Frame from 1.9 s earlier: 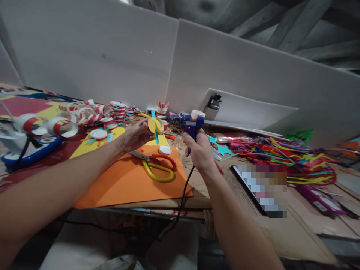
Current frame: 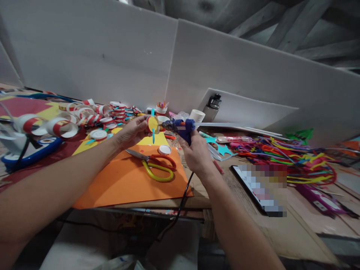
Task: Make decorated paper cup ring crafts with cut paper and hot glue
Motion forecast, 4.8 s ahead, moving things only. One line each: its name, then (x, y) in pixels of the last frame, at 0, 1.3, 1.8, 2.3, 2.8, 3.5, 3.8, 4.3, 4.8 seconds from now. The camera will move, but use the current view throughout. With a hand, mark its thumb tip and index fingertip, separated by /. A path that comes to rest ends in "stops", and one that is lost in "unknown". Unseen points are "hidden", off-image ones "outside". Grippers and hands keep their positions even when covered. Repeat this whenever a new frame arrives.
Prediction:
blue hot glue gun: (183, 127) hidden (189, 144) (196, 146) stops
yellow disc craft with teal strip: (152, 124) (151, 121) (153, 123) (156, 126) (159, 132) (159, 132) (158, 132) (158, 132) (157, 127)
white paper cup base: (165, 150) (165, 150) (165, 150) (164, 149) (165, 132) (163, 133) (162, 133) (162, 133) (157, 123)
left hand: (149, 123)/(156, 120) (146, 114)/(149, 120) (148, 117)/(152, 120) (153, 127)/(155, 117) (159, 137)/(165, 122) (160, 141)/(165, 124) (159, 141)/(165, 123) (159, 140)/(165, 124) (149, 118)/(159, 123)

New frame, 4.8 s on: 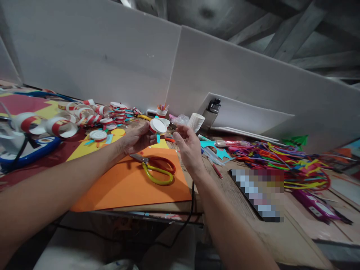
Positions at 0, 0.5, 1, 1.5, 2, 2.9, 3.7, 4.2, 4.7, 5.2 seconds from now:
yellow disc craft with teal strip: (157, 130) (159, 135) (159, 136) (159, 136) (160, 134) (164, 136) (161, 139) (154, 134) (143, 130) (147, 133)
white paper cup base: (159, 126) (161, 133) (164, 137) (164, 137) (163, 134) (164, 135) (162, 138) (154, 133) (143, 129) (148, 132)
left hand: (151, 121)/(160, 126) (155, 132)/(164, 128) (161, 145)/(168, 129) (160, 145)/(168, 129) (158, 138)/(166, 127) (160, 133)/(165, 133) (162, 137)/(165, 135) (157, 133)/(157, 129) (146, 128)/(146, 125) (151, 130)/(152, 129)
right hand: (174, 132)/(176, 126) (170, 134)/(172, 127) (160, 144)/(167, 128) (161, 144)/(167, 130) (170, 136)/(174, 128) (170, 137)/(172, 135) (171, 135)/(172, 136) (178, 135)/(179, 133) (177, 137)/(177, 135) (170, 143)/(167, 144)

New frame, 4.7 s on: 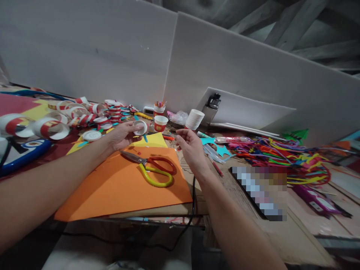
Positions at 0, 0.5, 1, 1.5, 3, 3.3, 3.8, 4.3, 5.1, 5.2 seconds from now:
yellow disc craft with teal strip: (139, 129) (144, 133) (145, 134) (140, 130) (149, 140) (153, 142) (156, 143) stops
white paper cup base: (139, 128) (145, 132) (145, 133) (140, 129) (149, 138) (153, 141) (156, 141) (157, 141) (159, 144) (159, 144)
red and white pen: (217, 169) (217, 169) (217, 169) (217, 169) (184, 135) (179, 142) (176, 143) (177, 142) (176, 147) (177, 147)
left hand: (142, 127)/(143, 124) (148, 129)/(149, 128) (141, 120)/(149, 126) (138, 118)/(143, 122) (148, 127)/(158, 134) (150, 128)/(161, 135) (154, 129)/(162, 136) (154, 130)/(163, 132) (157, 134)/(166, 135) (157, 133)/(166, 135)
right hand: (175, 136)/(175, 134) (169, 143)/(165, 143) (206, 126)/(203, 126) (222, 132)/(219, 132) (177, 129)/(175, 129) (171, 135)/(170, 130) (165, 139)/(166, 137) (165, 141)/(167, 136) (168, 141)/(168, 140) (168, 141)/(168, 140)

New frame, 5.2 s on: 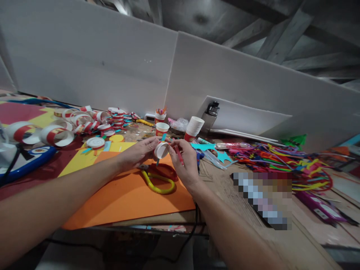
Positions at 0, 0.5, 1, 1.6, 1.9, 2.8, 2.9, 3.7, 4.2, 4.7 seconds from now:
red and white pen: (179, 154) (186, 153) (193, 138) (186, 138) (196, 146) (190, 151) (190, 151) (187, 155) stops
left hand: (160, 140)/(168, 141) (160, 141)/(167, 139) (158, 138)/(164, 138) (156, 137)/(162, 137) (158, 138)/(164, 140) (161, 141)/(168, 142) stops
right hand: (170, 147)/(170, 146) (173, 143)/(174, 142) (178, 138)/(177, 140) (183, 139)/(186, 132) (190, 138)/(187, 138) (172, 145)/(174, 144) stops

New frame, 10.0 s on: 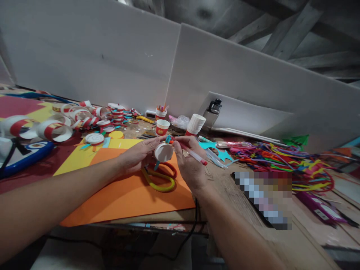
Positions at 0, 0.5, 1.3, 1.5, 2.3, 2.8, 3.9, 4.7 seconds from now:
yellow disc craft with teal strip: (163, 151) (163, 151) (161, 148) (161, 147) (155, 144) (156, 143) (161, 142) (156, 138)
white paper cup base: (164, 152) (164, 152) (162, 148) (161, 147) (155, 142) (156, 142) (161, 142) (157, 136)
red and white pen: (190, 151) (190, 152) (192, 152) (194, 149) (212, 159) hidden (210, 173) (210, 173)
left hand: (162, 139)/(170, 137) (161, 138)/(169, 136) (158, 135)/(168, 135) (156, 134)/(165, 135) (150, 130)/(161, 138) (154, 133)/(162, 138) (159, 136)/(165, 137) (155, 136)/(159, 134)
right hand: (175, 142)/(175, 141) (176, 142)/(175, 141) (177, 141)/(177, 140) (181, 139)/(179, 137) (213, 172)/(210, 173) (185, 142)/(182, 142) (166, 142)/(167, 140) (169, 140)/(171, 137)

